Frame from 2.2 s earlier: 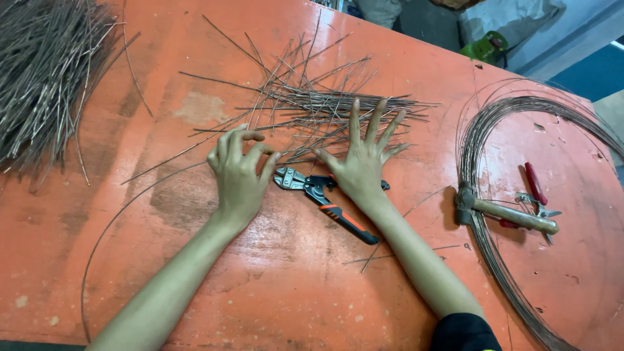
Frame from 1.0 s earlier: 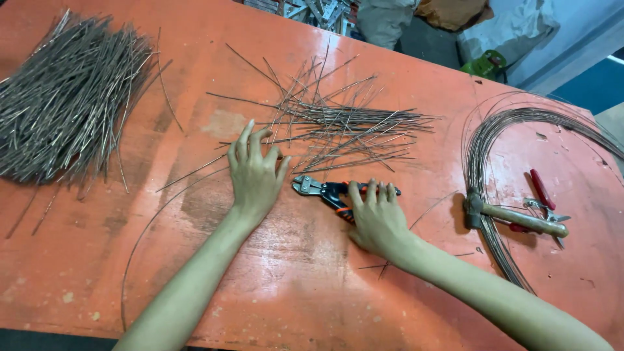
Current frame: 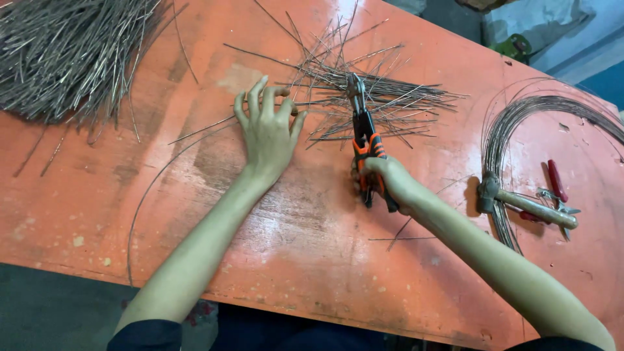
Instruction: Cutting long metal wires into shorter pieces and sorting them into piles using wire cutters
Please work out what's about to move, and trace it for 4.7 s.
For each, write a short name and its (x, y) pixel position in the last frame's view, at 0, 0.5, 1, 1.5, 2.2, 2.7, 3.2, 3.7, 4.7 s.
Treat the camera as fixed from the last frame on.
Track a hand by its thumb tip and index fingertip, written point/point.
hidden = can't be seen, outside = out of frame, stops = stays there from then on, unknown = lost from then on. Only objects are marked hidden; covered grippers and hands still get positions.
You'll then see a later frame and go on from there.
orange and black wire cutters: (366, 137) (339, 160) (339, 155) (354, 152) (353, 165) stops
long curved wire strand: (187, 148) (188, 151) (189, 151) (189, 149) (194, 149) (199, 155) (208, 162) (218, 161) (211, 128)
left hand: (306, 113)/(291, 115) (306, 111)/(298, 114) (306, 109)/(301, 112) (302, 108)/(297, 111) (297, 117)/(304, 109) (315, 129)/(320, 120) (324, 138)/(332, 126) (308, 131)/(313, 122) (328, 125)/(330, 119)
right hand: (351, 167)/(356, 174) (338, 192)/(335, 193) (340, 192)/(343, 196) (354, 179)/(360, 182) (357, 198)/(377, 154) (348, 123)/(354, 122) (335, 142)/(347, 135) (370, 143)/(387, 142) (378, 139)/(383, 143)

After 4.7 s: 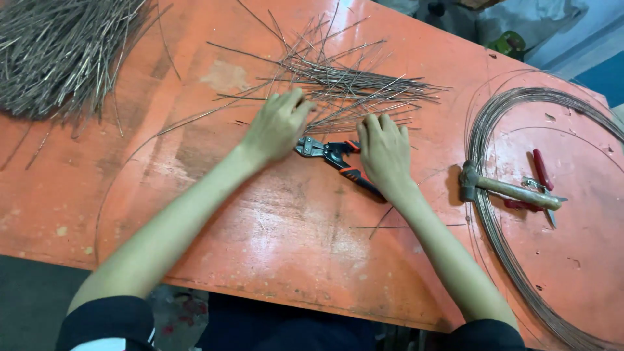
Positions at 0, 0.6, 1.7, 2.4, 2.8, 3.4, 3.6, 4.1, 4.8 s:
left hand: (310, 115)/(311, 108) (296, 121)/(286, 129) (305, 136)/(278, 116) (293, 122)/(292, 114) (297, 129)/(295, 129) (277, 112)/(276, 103) (278, 115)/(276, 104) (285, 114)/(287, 113) (285, 120)/(289, 110)
right hand: (360, 128)/(365, 132) (351, 119)/(369, 133) (343, 116)/(347, 114) (350, 116)/(363, 123) (360, 121)/(372, 136) (337, 129)/(332, 107) (339, 128)/(335, 102) (345, 124)/(350, 109) (347, 120)/(348, 116)

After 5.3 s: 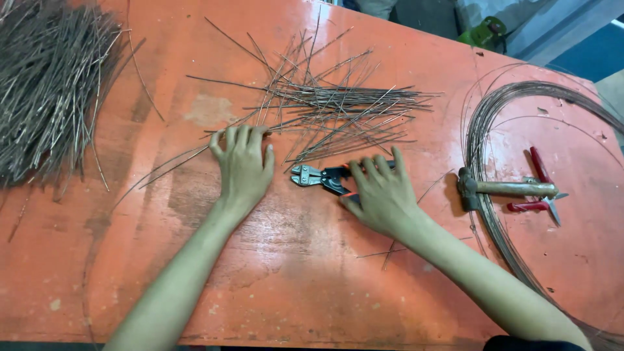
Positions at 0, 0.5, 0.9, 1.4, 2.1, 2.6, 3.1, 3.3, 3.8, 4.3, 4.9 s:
orange and black wire cutters: (334, 182) (346, 177) (348, 168) (339, 179) (328, 187) stops
long curved wire strand: (168, 163) (157, 167) (147, 178) (146, 178) (145, 196) (148, 194) (156, 192) (156, 187) (159, 176) stops
left hand: (269, 149)/(268, 132) (271, 146)/(268, 137) (269, 142)/(264, 140) (254, 132)/(249, 130) (265, 136)/(260, 135) (269, 134)/(261, 135) (270, 135)/(266, 136) (269, 132)/(266, 133) (269, 129)/(264, 132) (263, 128)/(260, 131) (265, 128)/(257, 136)
right hand: (341, 195)/(351, 164) (368, 188)/(365, 164) (360, 196)/(357, 192) (343, 210)/(345, 202) (302, 152)/(301, 122) (301, 119)/(312, 125) (294, 119)/(313, 78) (286, 128)/(315, 78) (288, 131)/(328, 72) (292, 128)/(335, 70) (290, 126)/(330, 70)

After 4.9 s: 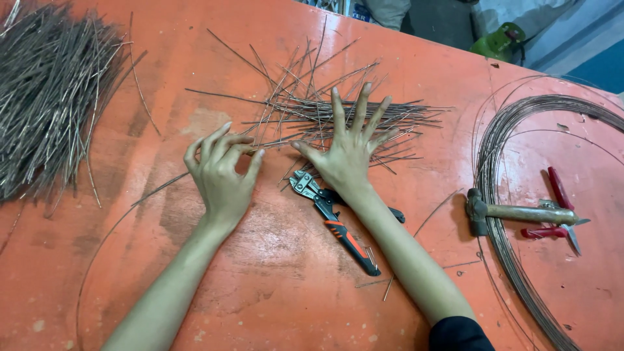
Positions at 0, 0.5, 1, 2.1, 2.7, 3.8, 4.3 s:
orange and black wire cutters: (329, 207) (329, 207) (329, 207) (327, 195) (354, 164) (321, 188) (314, 188)
long curved wire strand: (146, 198) (142, 202) (141, 207) (144, 215) (143, 219) (143, 214) (144, 211)
left hand: (263, 147)/(254, 155) (263, 148)/(253, 154) (267, 153)/(258, 159) (278, 162)/(270, 162) (274, 159)/(265, 163) (273, 149)/(267, 151) (273, 149)/(267, 149)
right hand: (291, 144)/(332, 88) (291, 148)/(327, 92) (308, 222)/(301, 163) (343, 231)/(333, 199) (362, 203)/(350, 183) (320, 222)/(320, 217) (312, 223)/(314, 217)

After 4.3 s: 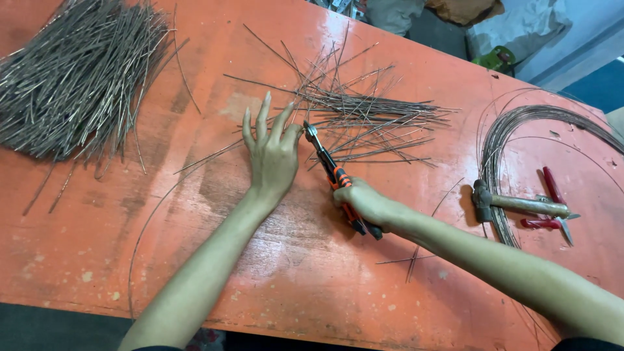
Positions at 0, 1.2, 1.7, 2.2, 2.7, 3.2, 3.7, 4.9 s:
orange and black wire cutters: (333, 172) (346, 178) (352, 179) stops
long curved wire strand: (185, 176) (190, 175) (202, 182) (213, 187) (211, 197) (234, 202) (204, 125) (230, 191)
left hand: (304, 128)/(298, 129) (303, 139)/(310, 134) (322, 150)/(329, 136) (320, 155)/(320, 146) (306, 157)/(314, 147) (297, 167)/(309, 155) (308, 106)/(297, 97) (325, 169)/(318, 159)
right hand: (332, 203)/(332, 199) (347, 205)/(367, 167) (329, 157)/(327, 146) (330, 150)/(344, 155) (348, 151)/(359, 156) (382, 161)/(395, 168) (378, 162)/(379, 170) (342, 162)/(354, 161)

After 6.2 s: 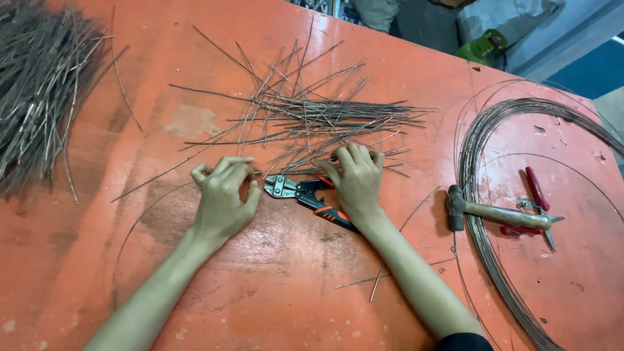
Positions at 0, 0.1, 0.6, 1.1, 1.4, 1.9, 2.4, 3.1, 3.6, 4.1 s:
left hand: (254, 184)/(255, 180) (252, 177)/(257, 175) (261, 175)/(264, 165) (262, 179)/(267, 165) (268, 180)/(272, 162) (268, 179)/(272, 159) (256, 175)/(259, 158) (264, 177)/(258, 154) (270, 177)/(262, 153) (262, 174)/(250, 149)
right hand: (314, 160)/(336, 160) (315, 160)/(336, 160) (319, 158)/(331, 157) (310, 166)/(333, 164) (312, 164)/(338, 171) (311, 160)/(338, 169) (315, 155)/(338, 165) (299, 172)/(314, 125) (314, 186)/(327, 134) (311, 177)/(314, 151)

